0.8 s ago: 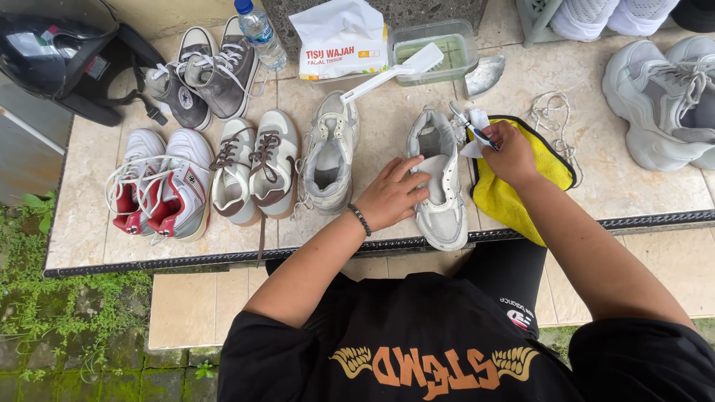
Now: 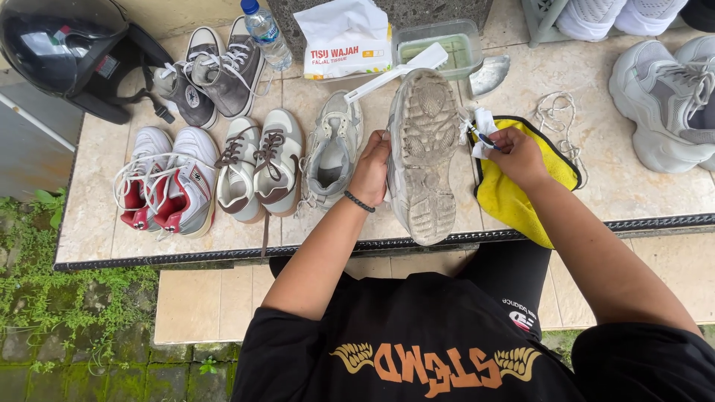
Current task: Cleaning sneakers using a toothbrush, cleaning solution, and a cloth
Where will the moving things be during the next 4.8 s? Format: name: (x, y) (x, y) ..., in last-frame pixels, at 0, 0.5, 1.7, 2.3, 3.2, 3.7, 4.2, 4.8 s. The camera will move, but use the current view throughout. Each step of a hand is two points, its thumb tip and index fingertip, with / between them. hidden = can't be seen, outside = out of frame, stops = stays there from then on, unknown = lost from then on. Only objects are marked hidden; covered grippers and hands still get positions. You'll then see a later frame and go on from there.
white long-handled scrub brush: (399, 70) (399, 70) (402, 68) (405, 67) (455, 49) (447, 58) stops
left hand: (386, 136)/(390, 144) (392, 143)/(398, 149) (390, 139)/(398, 140) (389, 141)/(395, 143) (438, 155)/(423, 134) (417, 178)/(404, 165) (454, 237)/(411, 170) (433, 224)/(409, 180)
right hand: (485, 152)/(490, 141) (429, 64)/(422, 61) (375, 85)/(379, 70) (358, 100)/(370, 85) (470, 62)/(470, 50) (470, 75)/(464, 62) stops

